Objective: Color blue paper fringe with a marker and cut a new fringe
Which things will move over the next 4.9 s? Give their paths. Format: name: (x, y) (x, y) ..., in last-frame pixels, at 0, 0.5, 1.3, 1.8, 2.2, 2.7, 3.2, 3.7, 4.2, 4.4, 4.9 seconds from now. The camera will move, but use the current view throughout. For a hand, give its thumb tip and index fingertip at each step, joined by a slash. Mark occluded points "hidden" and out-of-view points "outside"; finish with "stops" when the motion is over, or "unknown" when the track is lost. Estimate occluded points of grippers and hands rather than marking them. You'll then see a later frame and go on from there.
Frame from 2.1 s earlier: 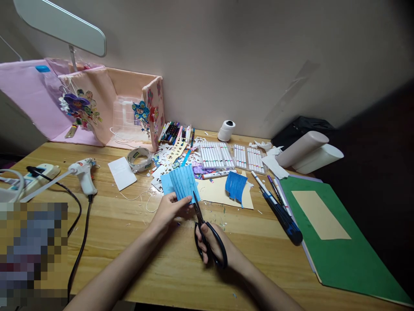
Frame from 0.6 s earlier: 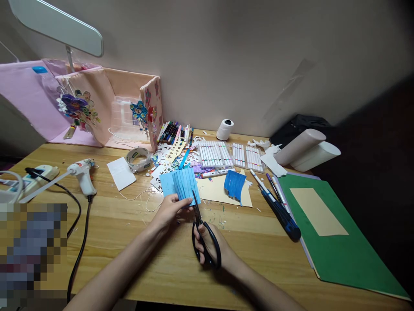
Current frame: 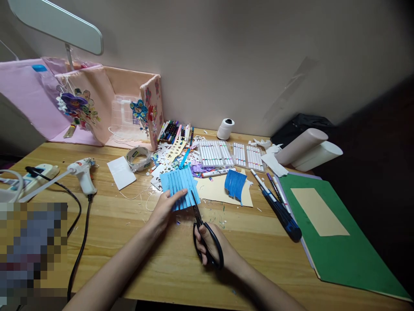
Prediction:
black scissors: (202, 228) (201, 229) (202, 228) (203, 226) (203, 226) (206, 223) (207, 223) (207, 221) (205, 222) (220, 211) (221, 204)
light blue paper fringe: (184, 188) (184, 191) (188, 196) (190, 198) (191, 199) (193, 202) (194, 205) (192, 205) (185, 193) (184, 191) (198, 206)
left hand: (189, 190)/(186, 191) (191, 195)/(186, 196) (196, 200)/(191, 201) (198, 202)/(192, 204) (198, 203)/(193, 204) (201, 207)/(194, 208) (203, 209)/(198, 208) (202, 208)/(198, 209) (194, 196)/(189, 197) (192, 193)/(187, 194) (208, 213)/(206, 211)
right hand: (199, 226)/(197, 241) (206, 226)/(194, 242) (204, 224)/(194, 239) (207, 225)/(194, 238) (205, 222)/(195, 235) (208, 221)/(196, 234) (211, 220)/(199, 238) (206, 217)/(198, 230) (214, 221)/(198, 234) (213, 203)/(209, 218) (210, 201)/(213, 214)

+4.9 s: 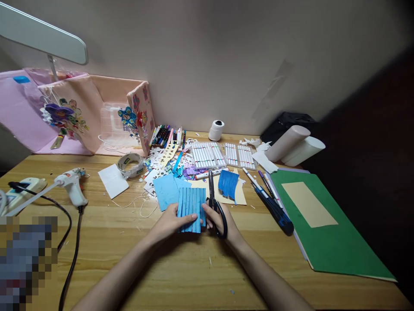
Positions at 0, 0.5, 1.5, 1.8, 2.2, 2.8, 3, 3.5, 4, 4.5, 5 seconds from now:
black scissors: (213, 206) (215, 205) (212, 208) (208, 209) (197, 234) (196, 235) (196, 234) (197, 233) (196, 232) (197, 229) (199, 227)
light blue paper fringe: (191, 209) (194, 209) (193, 214) (184, 204) (169, 192) (169, 193) (169, 192) (175, 196) (178, 199) (181, 202) (183, 204)
left hand: (201, 216)/(200, 213) (198, 213)/(197, 223) (203, 225)/(202, 221) (195, 208)/(190, 211) (180, 194)/(177, 194) (183, 196)/(179, 198) (183, 195)/(180, 199) (187, 200)/(184, 202) (190, 203)/(187, 203) (192, 206)/(189, 206) (194, 208)/(190, 210)
right hand: (203, 203)/(207, 215) (203, 202)/(210, 213) (199, 208)/(205, 218) (207, 202)/(199, 218) (199, 226)/(189, 250) (196, 230)/(191, 249) (195, 232)/(193, 247) (200, 229)/(190, 248) (201, 228)/(190, 245) (202, 225)/(191, 242) (200, 222)/(191, 239)

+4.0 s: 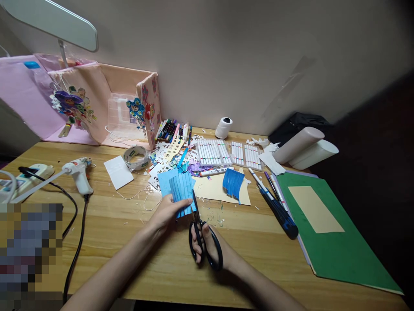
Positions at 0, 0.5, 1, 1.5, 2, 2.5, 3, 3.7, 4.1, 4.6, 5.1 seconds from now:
black scissors: (199, 228) (201, 225) (202, 224) (203, 222) (206, 221) (212, 212) (217, 203) (258, 196) (241, 159) (213, 147) (213, 150)
light blue paper fringe: (182, 194) (185, 198) (187, 200) (191, 202) (193, 205) (194, 206) (195, 208) (212, 235) (212, 223) (212, 218) (216, 224)
white marker with blue tip: (259, 182) (259, 182) (259, 182) (259, 182) (259, 182) (259, 182) (259, 182) (259, 182) (257, 179) (255, 175) (253, 172)
left hand: (195, 199)/(191, 199) (197, 202)/(193, 202) (199, 204)/(194, 206) (201, 208)/(196, 214) (203, 212)/(200, 221) (205, 214)/(204, 217) (194, 194)/(191, 207) (207, 213)/(209, 206) (204, 199)/(207, 195) (203, 199)/(208, 193) (224, 198)/(227, 193)
right hand: (205, 225)/(192, 240) (206, 222)/(193, 237) (205, 219)/(194, 235) (205, 218)/(195, 232) (208, 215)/(197, 233) (208, 204)/(202, 226) (205, 205)/(209, 212) (255, 198)/(257, 206) (244, 166)/(243, 163) (217, 150)/(213, 144) (254, 175)/(255, 176)

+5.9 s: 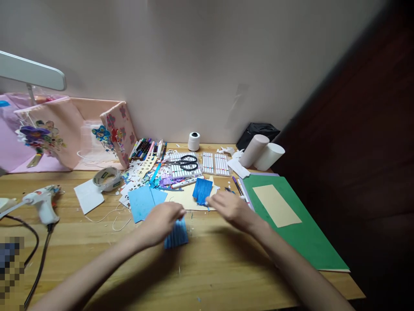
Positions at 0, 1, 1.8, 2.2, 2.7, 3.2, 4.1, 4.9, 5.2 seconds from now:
white marker with blue tip: (210, 198) (191, 219) (185, 210) (185, 213) (185, 212) (185, 211) stops
left hand: (183, 210)/(176, 222) (172, 228)/(168, 214) (170, 225)/(164, 215) stops
right hand: (213, 206)/(209, 205) (178, 213)/(184, 208) (179, 211)/(178, 212) (178, 214)/(177, 215) (178, 214)/(177, 214) (179, 212)/(177, 213) (180, 211)/(178, 213) stops

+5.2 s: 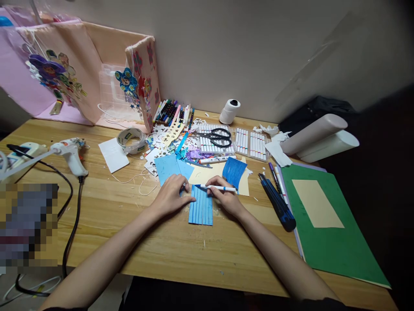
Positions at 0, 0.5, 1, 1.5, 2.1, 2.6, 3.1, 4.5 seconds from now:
light blue paper fringe: (201, 205) (201, 206) (201, 205) (201, 205) (205, 194) (199, 185) (200, 202) (201, 199)
white marker with blue tip: (217, 187) (218, 189) (217, 189) (223, 192) (235, 184) (228, 195) (241, 190) (233, 207)
left hand: (195, 200)/(187, 191) (196, 198)/(188, 191) (195, 199)/(187, 191) (196, 199)/(187, 191) (184, 178)/(186, 164) (201, 191)/(202, 191) (199, 205)/(198, 205) (206, 220)/(212, 199)
right hand: (211, 188)/(208, 189) (210, 188)/(207, 189) (208, 189)/(205, 188) (213, 185)/(206, 183) (219, 186)/(227, 186) (216, 192)/(225, 195) (233, 185)/(228, 186) (220, 200)/(226, 208)

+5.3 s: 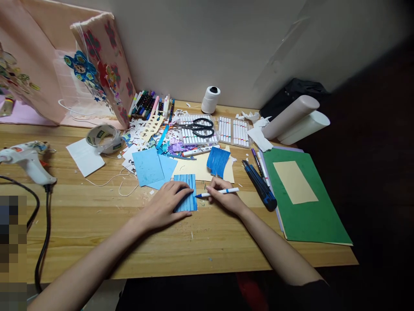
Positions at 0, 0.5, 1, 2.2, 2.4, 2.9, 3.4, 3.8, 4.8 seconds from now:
right hand: (205, 189)/(212, 196) (205, 190)/(212, 197) (206, 189)/(212, 197) (204, 195)/(212, 203) (203, 199)/(211, 205) (205, 189)/(211, 194) (204, 189)/(210, 194) (206, 186)/(211, 193) (206, 186)/(212, 194)

